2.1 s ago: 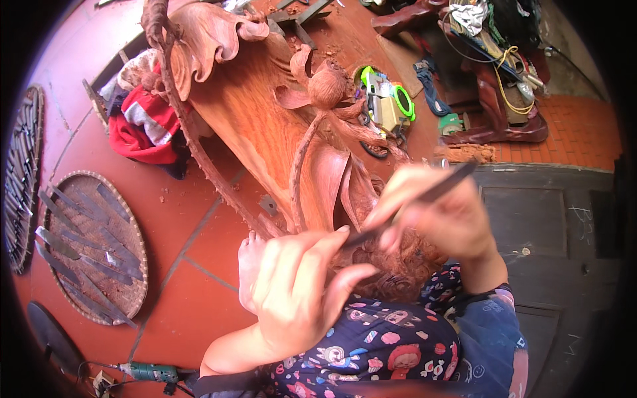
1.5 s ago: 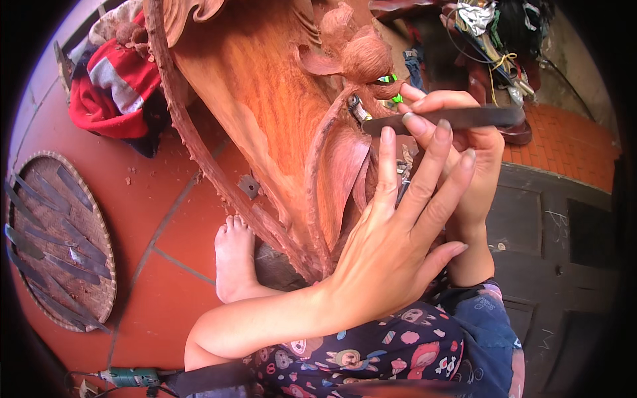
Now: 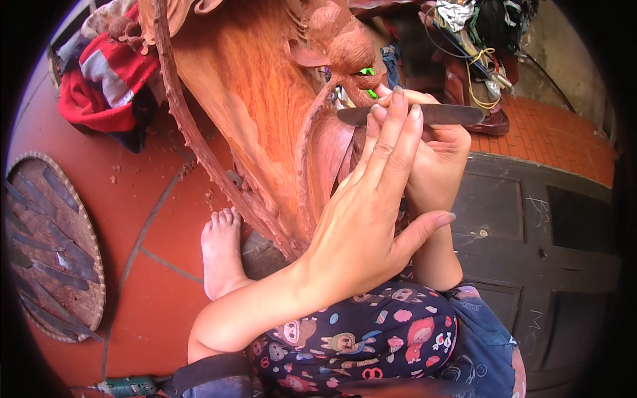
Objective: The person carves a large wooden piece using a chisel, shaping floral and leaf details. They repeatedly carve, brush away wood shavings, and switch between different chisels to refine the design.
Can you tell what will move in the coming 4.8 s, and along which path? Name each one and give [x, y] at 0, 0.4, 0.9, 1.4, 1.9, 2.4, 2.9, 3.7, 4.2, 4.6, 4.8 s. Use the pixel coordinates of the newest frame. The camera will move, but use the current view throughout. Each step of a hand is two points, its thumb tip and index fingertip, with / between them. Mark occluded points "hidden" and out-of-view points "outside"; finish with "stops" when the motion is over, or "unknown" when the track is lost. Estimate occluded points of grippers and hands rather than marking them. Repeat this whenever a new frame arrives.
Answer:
long dark scraper blade with rounded ends: [411, 115] [408, 124] [414, 119] [485, 158] [479, 197] [392, 175] [264, 152] [295, 126] [307, 125] [294, 117] [296, 115]
left hand: [432, 222]/[413, 109] [430, 233]/[411, 114] [432, 229]/[408, 104] [342, 210]/[321, 155] [319, 164]/[305, 108] [314, 239]/[307, 191] [266, 181]/[253, 144] [313, 149]/[268, 85] [311, 129]/[281, 82] [292, 127]/[264, 85] [284, 123]/[258, 84]
right hand: [385, 110]/[385, 89] [385, 117]/[379, 98] [385, 112]/[383, 95] [462, 143]/[478, 129] [474, 184]/[475, 173] [247, 378]/[235, 353] [190, 276]/[203, 254] [192, 213]/[209, 203] [184, 178]/[203, 177] [179, 175]/[202, 171] [173, 173]/[201, 162]

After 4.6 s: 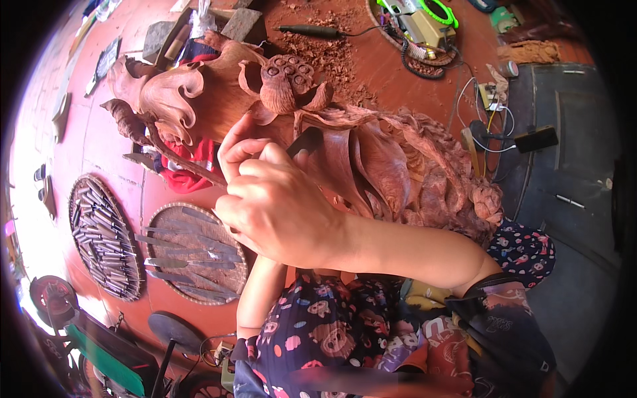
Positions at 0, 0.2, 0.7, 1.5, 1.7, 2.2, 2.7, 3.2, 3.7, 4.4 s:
long dark scraper blade with rounded ends: [302, 145] [304, 142] [296, 227] [217, 291] [218, 293] [223, 281] [225, 281] [219, 281] [203, 256] hidden
left hand: [307, 151]/[269, 135] [301, 150]/[266, 135] [305, 223]/[288, 218] [228, 279]/[227, 275] [226, 281]/[224, 274] [232, 272]/[230, 267] [232, 273]/[230, 268] [224, 275]/[228, 278] [215, 250]/[212, 261] [196, 218]/[201, 225]
right hand: [236, 223]/[246, 217] [233, 223]/[241, 216] [257, 310]/[261, 296] [403, 232]/[377, 208] [382, 176]/[349, 150] [395, 197]/[373, 185] [391, 187]/[371, 178] [379, 167]/[355, 154] [411, 169]/[372, 153] [397, 225]/[374, 205]

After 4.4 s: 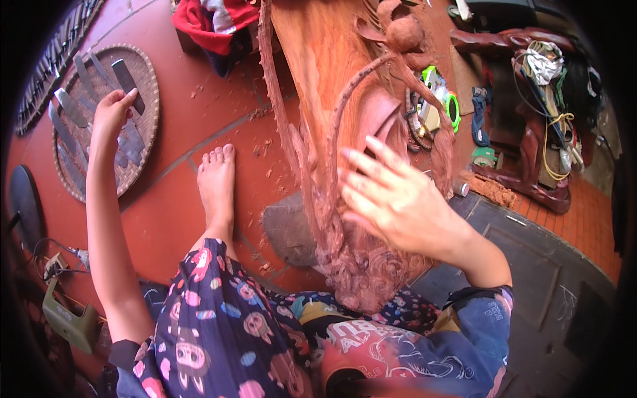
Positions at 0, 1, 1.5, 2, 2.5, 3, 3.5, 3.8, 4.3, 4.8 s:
dark scraper blade with a squared end: [128, 87] [267, 78] [476, 143] [405, 157] [394, 141] [398, 156] [389, 153] [396, 152] [389, 161] [387, 168]
left hand: [134, 90]/[131, 101] [511, 229]/[501, 183] [461, 288]/[479, 246] [457, 273]/[469, 216] [460, 245]/[457, 177] [451, 253]/[442, 180] [452, 242]/[443, 164] [459, 250]/[454, 168] [447, 280]/[449, 199] [442, 287]/[446, 205]
right hand: [357, 213]/[350, 180] [572, 217]/[573, 194] [453, 143]/[453, 118] [373, 162]/[373, 154] [373, 158]/[378, 148] [372, 169]/[379, 145] [380, 159]/[381, 148] [374, 152]/[383, 144] [362, 155]/[369, 152] [350, 128]/[353, 120]

